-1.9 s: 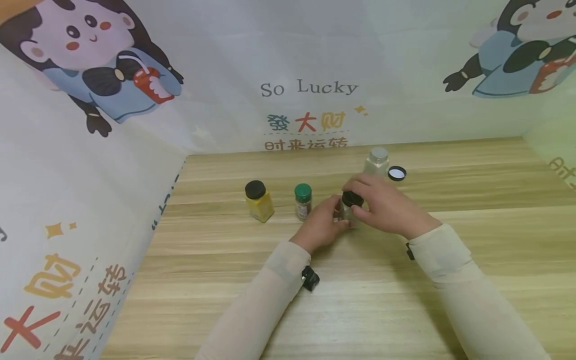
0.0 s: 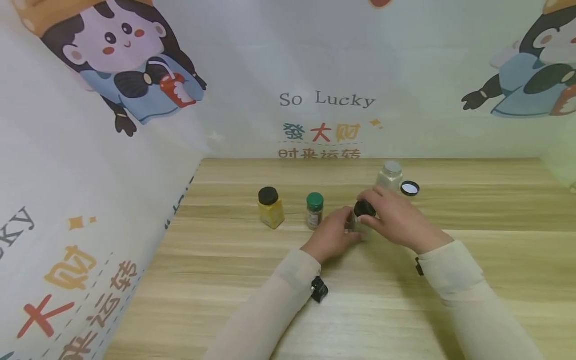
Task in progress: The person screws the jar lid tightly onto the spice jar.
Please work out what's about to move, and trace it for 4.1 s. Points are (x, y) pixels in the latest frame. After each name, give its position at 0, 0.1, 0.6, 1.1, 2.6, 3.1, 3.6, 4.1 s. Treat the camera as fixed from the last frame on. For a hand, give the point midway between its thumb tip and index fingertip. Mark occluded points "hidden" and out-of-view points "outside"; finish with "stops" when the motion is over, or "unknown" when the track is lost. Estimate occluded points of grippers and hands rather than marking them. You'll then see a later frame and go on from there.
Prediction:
left hand: (349, 220) (350, 220) (349, 221) (349, 222) (357, 204) (368, 181) (370, 171) (377, 167)
right hand: (347, 208) (347, 208) (347, 209) (348, 208) (382, 190) (406, 183) (406, 183) (401, 184)

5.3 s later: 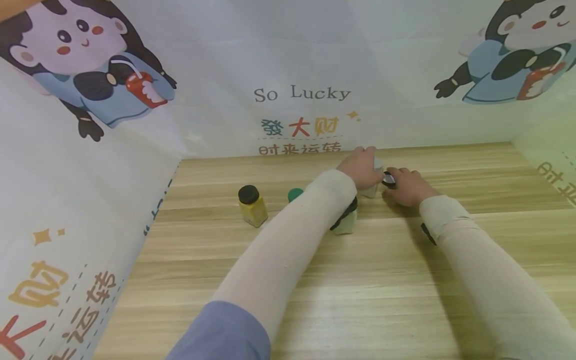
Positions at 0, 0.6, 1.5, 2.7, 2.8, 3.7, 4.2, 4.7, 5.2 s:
clear jar of white seasoning: (372, 178) (374, 182) (377, 188) (391, 199) (393, 201) (396, 203) stops
black jar lid with white liner: (389, 179) (389, 179) (393, 178) (407, 180) (408, 181) (415, 180) (419, 171) (419, 165) (411, 165)
left hand: (364, 163) (362, 174) (364, 183) (378, 193) (379, 195) (385, 197) stops
right hand: (372, 179) (372, 179) (377, 179) (393, 180) (394, 180) (396, 179) (400, 173) (395, 165) (393, 169)

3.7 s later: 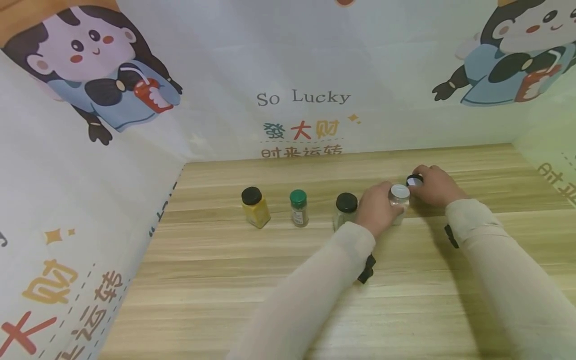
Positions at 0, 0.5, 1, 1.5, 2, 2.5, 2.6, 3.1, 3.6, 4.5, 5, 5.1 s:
black jar lid with white liner: (415, 181) (419, 173) (419, 166) (410, 166) (406, 178) (406, 182) (406, 184) (403, 191) stops
right hand: (397, 180) (400, 174) (395, 166) (393, 170) (388, 181) (387, 185) (387, 186) (384, 192) (384, 195) (385, 197) (381, 191) (382, 194)

